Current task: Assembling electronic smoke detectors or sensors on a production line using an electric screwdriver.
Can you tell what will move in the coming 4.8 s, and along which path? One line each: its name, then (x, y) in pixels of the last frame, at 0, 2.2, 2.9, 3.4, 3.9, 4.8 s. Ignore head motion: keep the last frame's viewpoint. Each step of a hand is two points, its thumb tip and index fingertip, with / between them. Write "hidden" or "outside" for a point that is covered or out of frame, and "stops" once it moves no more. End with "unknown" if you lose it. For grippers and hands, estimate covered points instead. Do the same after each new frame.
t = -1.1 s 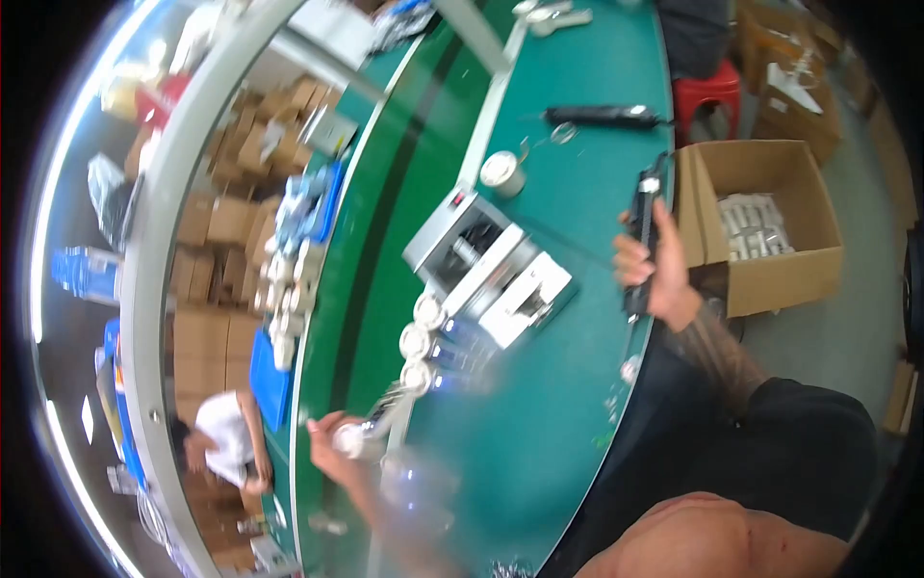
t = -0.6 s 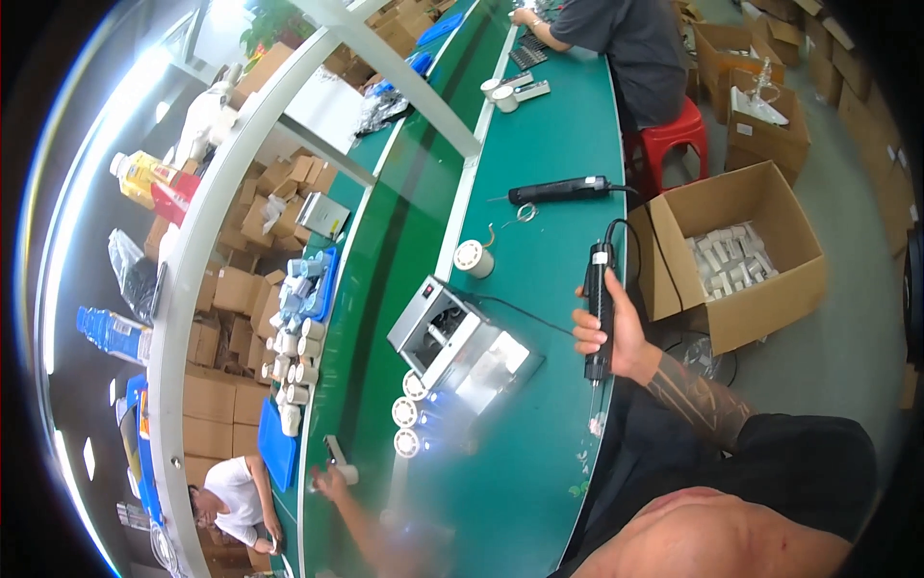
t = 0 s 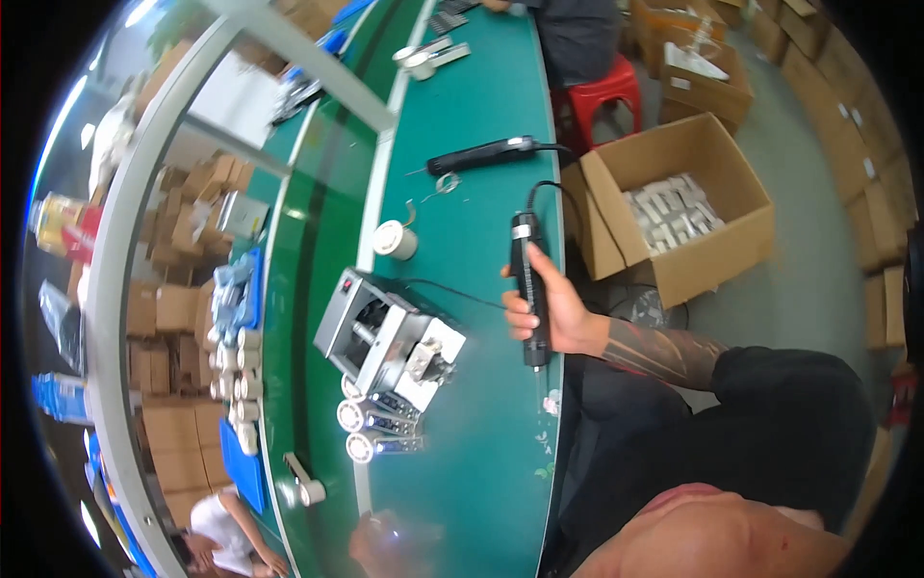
black electric screwdriver: (530, 289) (345, 389) (417, 386) (444, 376) (455, 374) (399, 378)
white round-headed device with circuit board: (397, 546) (480, 440) stops
left hand: (388, 519)/(369, 516) (427, 457)/(464, 438) stops
right hand: (534, 249)/(507, 280) (301, 394)/(302, 337) (421, 428)/(388, 347) (458, 415)/(417, 345) (469, 413)/(434, 352) (410, 308)/(342, 351)

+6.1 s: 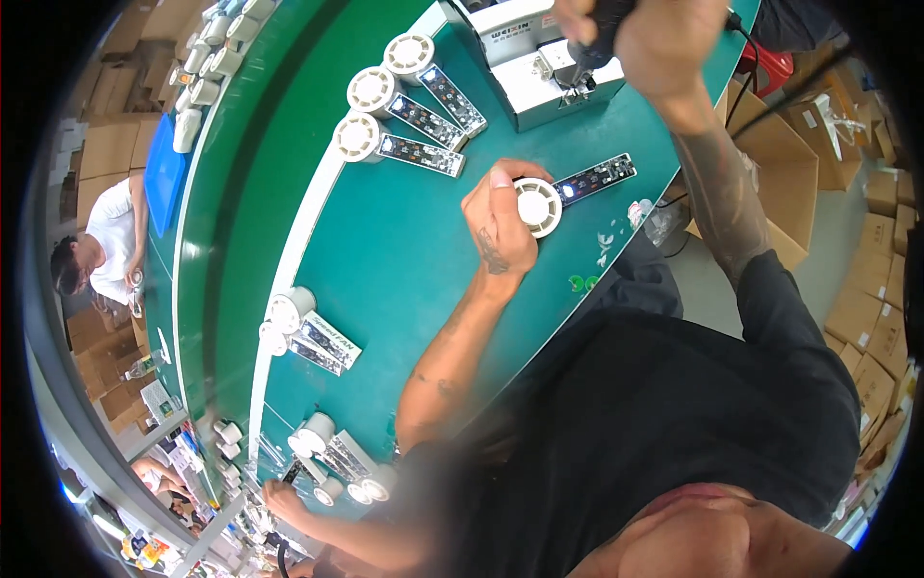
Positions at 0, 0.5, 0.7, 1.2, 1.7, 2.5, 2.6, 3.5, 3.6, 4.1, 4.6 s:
black electric screwdriver: (609, 20) (598, 55) (597, 59) (644, 56) (654, 56) (635, 10) (646, 40) (680, 70) (675, 67) (668, 114) (719, 136)
white round-headed device with circuit board: (560, 194) (557, 194) (565, 192) (562, 196) (559, 194) (564, 191) (559, 193) (561, 193) (559, 195) (552, 199) (480, 282)
left hand: (496, 169)/(541, 179) (487, 172)/(542, 180) (494, 168)/(547, 177) (496, 169)/(546, 182) (498, 167)/(543, 179) (502, 166)/(539, 179) (498, 167)/(538, 179) (504, 166)/(543, 178) (503, 167)/(541, 178) (513, 167)/(537, 174) (490, 306)/(469, 266)
right hand: outside (758, 10)/outside outside (718, 111)/(560, 33) (654, 129)/(564, 66) (749, 8)/outside (792, 66)/outside (729, 111)/(590, 27) (722, 111)/(587, 28) (615, 195)/(570, 104) (774, 133)/(681, 76)

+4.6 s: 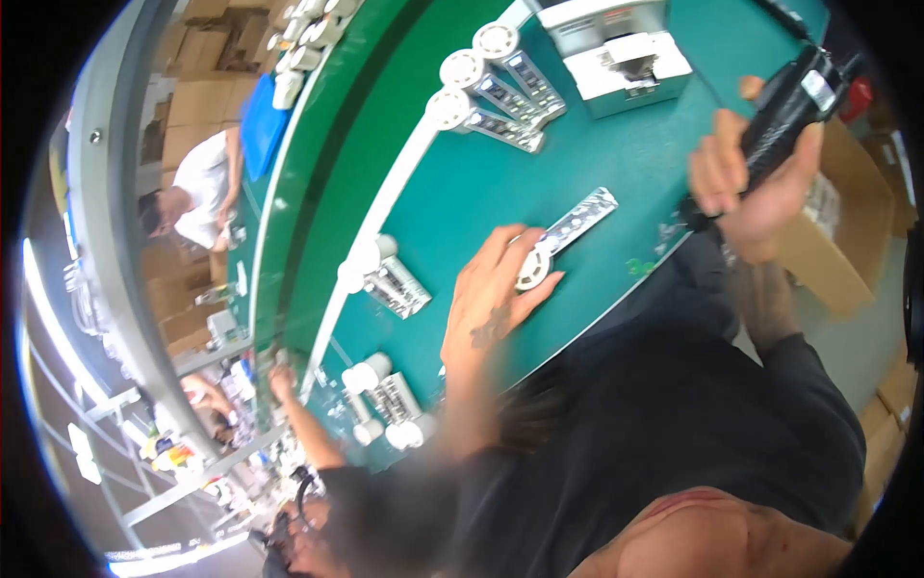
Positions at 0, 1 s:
black electric screwdriver: (768, 133) (742, 143)
white round-headed device with circuit board: (553, 247) (357, 127)
left hand: (558, 270)/(545, 229) (399, 224)/(374, 217)
right hand: (821, 134)/(733, 74) (767, 119)/(723, 103)

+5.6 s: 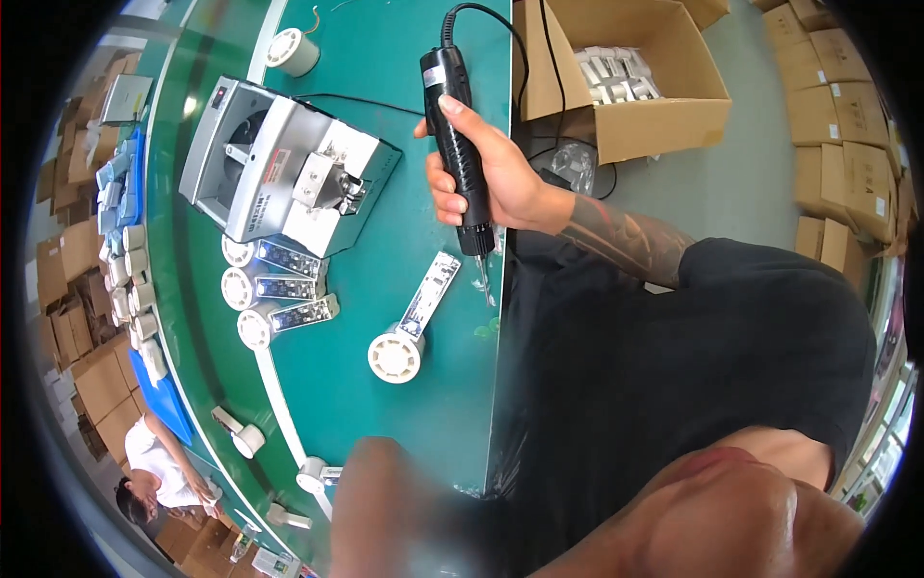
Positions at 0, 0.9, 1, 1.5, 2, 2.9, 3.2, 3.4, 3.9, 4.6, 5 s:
black electric screwdriver: (459, 152) (462, 158) (454, 160) (464, 176) (460, 157) (246, 82) (179, 199) (239, 163) (203, 151) (316, 154) (355, 142)
white round-headed device with circuit board: (410, 329) (410, 329) (410, 329) (410, 329) (410, 329) (400, 291) stops
right hand: (455, 98)/(420, 138) (461, 105)/(424, 141) (446, 103)/(410, 141) (479, 121)/(445, 154) (452, 88)/(405, 125) unknown

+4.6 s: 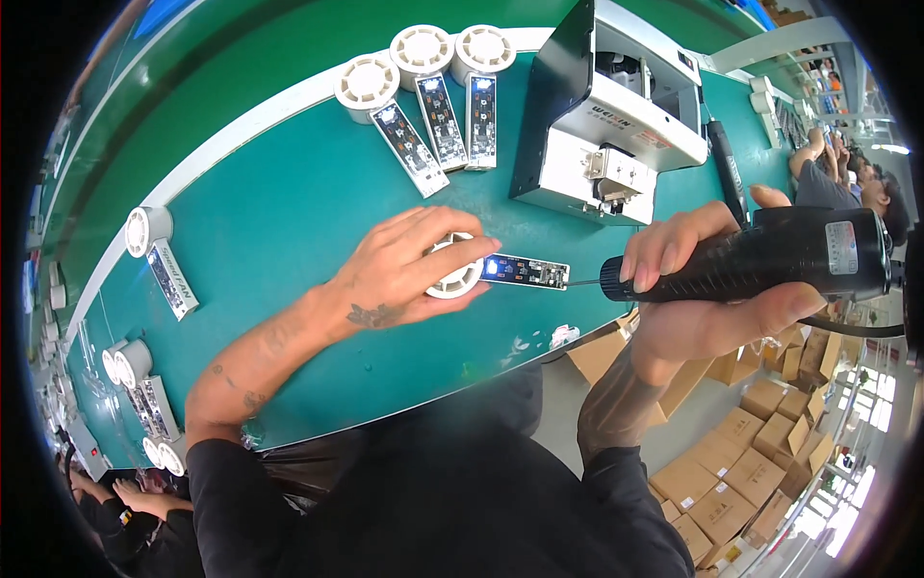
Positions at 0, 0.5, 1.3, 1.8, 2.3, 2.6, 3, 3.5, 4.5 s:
black electric screwdriver: (751, 260) (737, 273) (731, 321) (777, 141) (745, 234) (751, 269) (738, 261) (793, 297) (724, 180)
white round-headed device with circuit board: (485, 267) (484, 270) (485, 271) (483, 269) (484, 268) (487, 270) (484, 268) (497, 275) (527, 268)
left hand: (473, 282)/(493, 246) (471, 283)/(492, 248) (471, 285)/(493, 247) (472, 283)/(493, 250) (473, 283)/(495, 249) (474, 282)/(496, 248) (469, 284)/(495, 247) (485, 286)/(510, 255) (514, 280)/(554, 218)
right hand: (822, 325)/(752, 170) (816, 349)/(742, 194) (777, 418)/(754, 257) (868, 180)/(764, 70) (822, 291)/(748, 154) (820, 340)/(770, 196) (802, 328)/(746, 192) (852, 388)/(819, 211) (818, 232)/(692, 91)

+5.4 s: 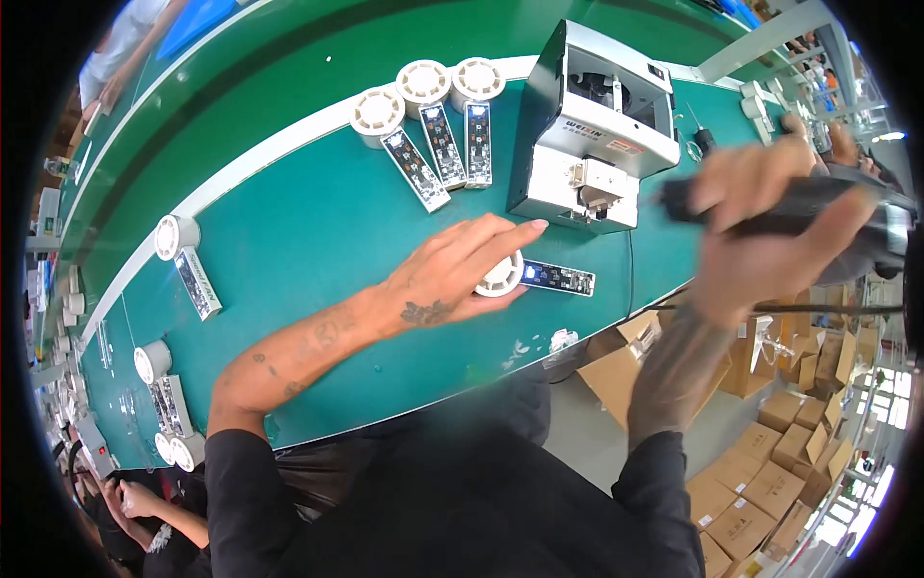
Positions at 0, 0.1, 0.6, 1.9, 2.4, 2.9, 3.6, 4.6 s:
black electric screwdriver: (787, 210) (838, 184) (807, 171) (721, 205) (701, 209) (691, 229) (651, 214) (621, 297)
white round-headed device with circuit board: (523, 273) (533, 276) (500, 268) (532, 272) (531, 275) (529, 268) (283, 205) (239, 76)
white round-headed device with circuit board: (185, 256) (185, 256) (185, 256) (185, 256) (185, 256) (185, 256) (185, 256) (288, 296)
left hand: (517, 286)/(547, 227) (521, 287)/(551, 229) (494, 286)/(518, 221) (520, 285)/(550, 226) (515, 289)/(551, 229) (518, 287)/(550, 225) (298, 219)/(277, 189) (290, 258)/(267, 256)

